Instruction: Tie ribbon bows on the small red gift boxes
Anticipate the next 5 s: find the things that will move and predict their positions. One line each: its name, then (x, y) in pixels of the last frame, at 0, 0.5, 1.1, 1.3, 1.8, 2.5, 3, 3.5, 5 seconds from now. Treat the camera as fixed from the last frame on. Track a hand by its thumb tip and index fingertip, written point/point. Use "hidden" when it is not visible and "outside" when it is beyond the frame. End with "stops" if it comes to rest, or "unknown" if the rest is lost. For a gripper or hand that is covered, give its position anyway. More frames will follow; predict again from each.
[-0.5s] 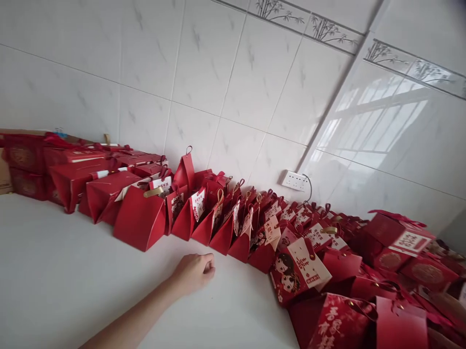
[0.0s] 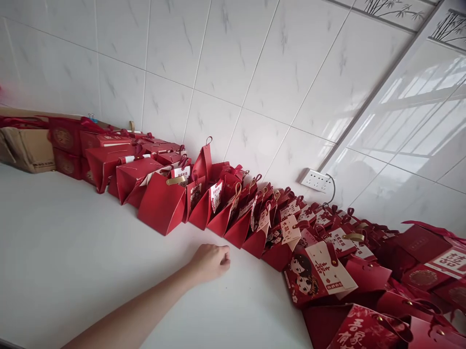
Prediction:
small red gift box with ribbon bow and gold cord: hidden hidden (230, 241) (232, 246) (235, 253) (235, 256) stops
left hand: (225, 262)/(226, 267) (225, 240)/(223, 248) (217, 229)/(221, 222) (217, 229)/(221, 226) (229, 250)/(220, 223) (233, 263)/(227, 221) (234, 261)/(226, 218) (233, 262)/(225, 219) (232, 266)/(227, 223)

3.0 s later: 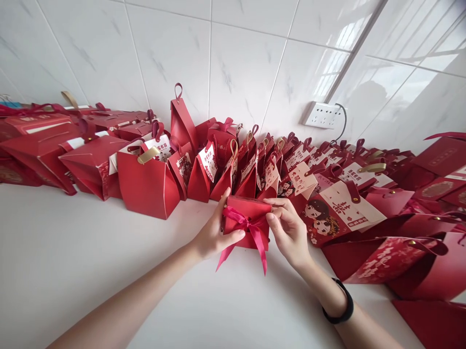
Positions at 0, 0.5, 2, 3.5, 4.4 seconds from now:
left hand: (245, 229)/(226, 186) (245, 230)/(225, 187) (245, 234)/(229, 190) (245, 233)/(228, 189) (236, 222)/(230, 221)

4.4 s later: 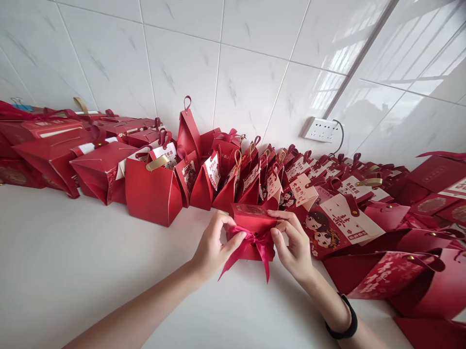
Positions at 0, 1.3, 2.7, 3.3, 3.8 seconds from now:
left hand: (241, 231)/(234, 230) (234, 222)/(227, 236) (234, 221)/(228, 233) (253, 253)/(252, 260) (252, 251)/(249, 256)
right hand: (274, 228)/(274, 240) (275, 221)/(277, 238) (250, 257)/(273, 206) (252, 250)/(280, 217) (254, 247)/(286, 217)

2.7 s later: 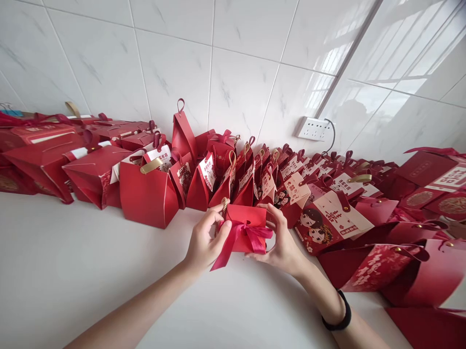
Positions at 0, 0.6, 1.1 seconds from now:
left hand: (229, 221)/(223, 233) (247, 252)/(247, 258) (246, 249)/(243, 255)
right hand: (246, 256)/(267, 205) (248, 249)/(273, 216) (250, 246)/(278, 215)

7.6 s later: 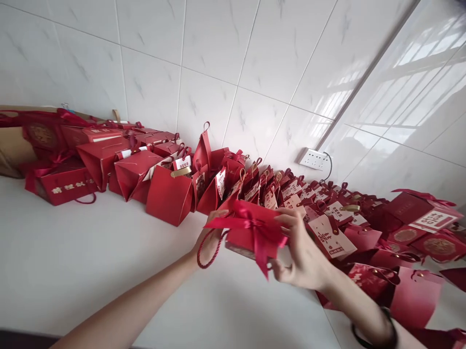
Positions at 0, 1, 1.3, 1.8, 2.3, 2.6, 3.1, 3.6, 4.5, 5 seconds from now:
small red gift box with ribbon bow and red cord: (253, 231) (237, 231) (236, 228) (236, 227) (237, 237) (237, 237) (238, 235) (237, 235) (238, 232) (237, 226)
right hand: (272, 252)/(275, 218) (255, 250)/(255, 214) (264, 242)/(261, 231) (225, 251)/(222, 272) (217, 277)/(224, 292) (219, 281)/(226, 295) (238, 285)/(247, 307) (252, 265)/(255, 278) (253, 231)/(258, 237) (251, 229)/(255, 237)

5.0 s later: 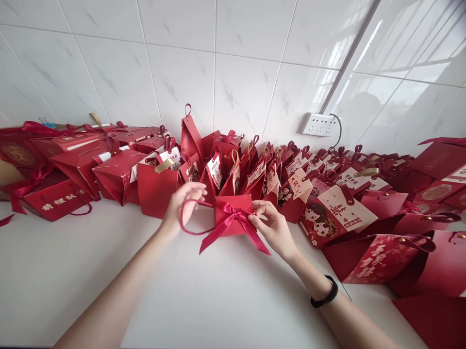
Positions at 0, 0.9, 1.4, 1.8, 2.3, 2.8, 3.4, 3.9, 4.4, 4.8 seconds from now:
small red gift box with ribbon bow and red cord: (234, 215) (235, 216) (237, 215) (238, 214) (237, 215) (245, 216) (238, 224) stops
left hand: (204, 191)/(206, 190) (220, 208)/(217, 214) (220, 209)/(218, 216) (221, 211)/(218, 218) (222, 209)/(214, 221) (229, 215)/(221, 228) (224, 217)/(219, 207) (242, 227)/(229, 204) (241, 226)/(228, 204) (239, 235)/(230, 207)
right hand: (250, 215)/(256, 223) (252, 213)/(255, 222) (256, 210)/(254, 222) (257, 211)/(259, 220) (253, 214)/(257, 222) (229, 253)/(224, 241) (232, 256)/(225, 259) (230, 259)/(225, 259) (225, 262)/(223, 263) (228, 265)/(227, 268)

